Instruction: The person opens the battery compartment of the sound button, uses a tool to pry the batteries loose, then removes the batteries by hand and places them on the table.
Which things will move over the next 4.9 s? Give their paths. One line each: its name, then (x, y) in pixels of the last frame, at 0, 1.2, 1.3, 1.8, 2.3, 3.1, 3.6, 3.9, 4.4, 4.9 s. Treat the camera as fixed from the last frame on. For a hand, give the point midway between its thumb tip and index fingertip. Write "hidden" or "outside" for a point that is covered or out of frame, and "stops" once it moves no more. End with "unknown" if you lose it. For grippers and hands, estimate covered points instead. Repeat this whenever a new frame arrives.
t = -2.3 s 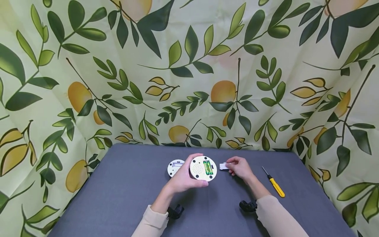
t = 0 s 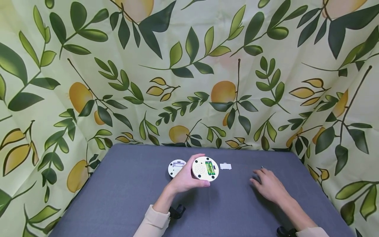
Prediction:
yellow-handled screwdriver: (263, 168) (274, 182) (273, 182) (268, 178) (264, 175) (248, 168) (242, 162) (242, 156) (243, 150) (250, 146)
right hand: (255, 178) (278, 187) (278, 187) (273, 181) (265, 176) (251, 170) (244, 167) (242, 164) (242, 162) (244, 166)

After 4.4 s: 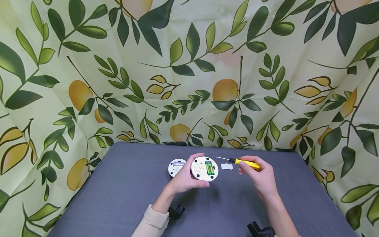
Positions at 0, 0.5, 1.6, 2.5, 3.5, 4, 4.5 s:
yellow-handled screwdriver: (239, 162) (241, 166) (239, 172) (237, 173) (235, 173) (237, 172) (235, 167)
right hand: (243, 163) (245, 167) (242, 172) (240, 174) (238, 177) (241, 174) (237, 169)

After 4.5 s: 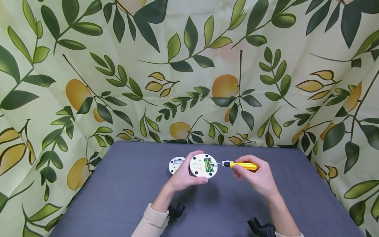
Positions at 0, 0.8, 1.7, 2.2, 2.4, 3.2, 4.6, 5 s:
round white sound button: (203, 167) (205, 168) (207, 173) (208, 173) (208, 173) (206, 170) stops
yellow-handled screwdriver: (235, 165) (232, 161) (235, 165) (236, 165) (236, 164) (234, 162) (243, 161) (259, 165)
green battery: (210, 165) (212, 167) (215, 172) (215, 173) (215, 172) (213, 168) stops
green battery: (207, 165) (209, 168) (211, 172) (212, 172) (211, 172) (209, 168) stops
left hand: (208, 167) (210, 169) (212, 173) (212, 174) (212, 173) (210, 171) stops
right hand: (237, 167) (235, 163) (239, 164) (239, 164) (239, 164) (236, 164) (248, 163) (265, 166)

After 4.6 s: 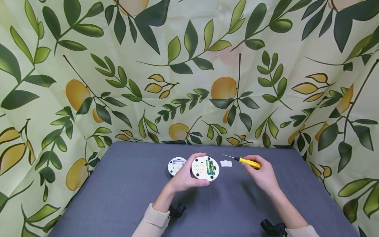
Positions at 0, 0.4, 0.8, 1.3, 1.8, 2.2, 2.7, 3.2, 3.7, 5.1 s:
yellow-handled screwdriver: (243, 160) (258, 165) (268, 169) (271, 173) (270, 176) stops
right hand: (246, 163) (263, 166) (273, 171) (276, 177) (274, 181) (273, 174) (260, 168) (246, 167) (231, 170) (217, 174)

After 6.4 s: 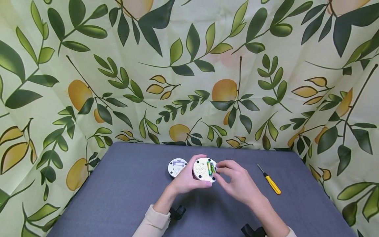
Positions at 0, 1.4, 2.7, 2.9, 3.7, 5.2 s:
green battery: (213, 168) (223, 163) (227, 167) (228, 169) stops
right hand: (217, 176) (230, 167) (234, 169) (234, 170) (234, 171) (224, 159)

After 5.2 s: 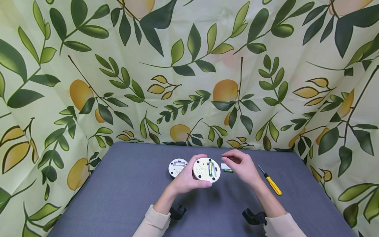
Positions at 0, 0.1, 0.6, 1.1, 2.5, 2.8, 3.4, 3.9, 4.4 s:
green battery: (211, 169) (211, 169) (211, 169) (211, 169) (221, 168) (225, 167) (228, 169) (227, 171) (228, 175)
right hand: (225, 159) (224, 159) (217, 163) (213, 167) (227, 169) (232, 169) (235, 171) (234, 173) (235, 177)

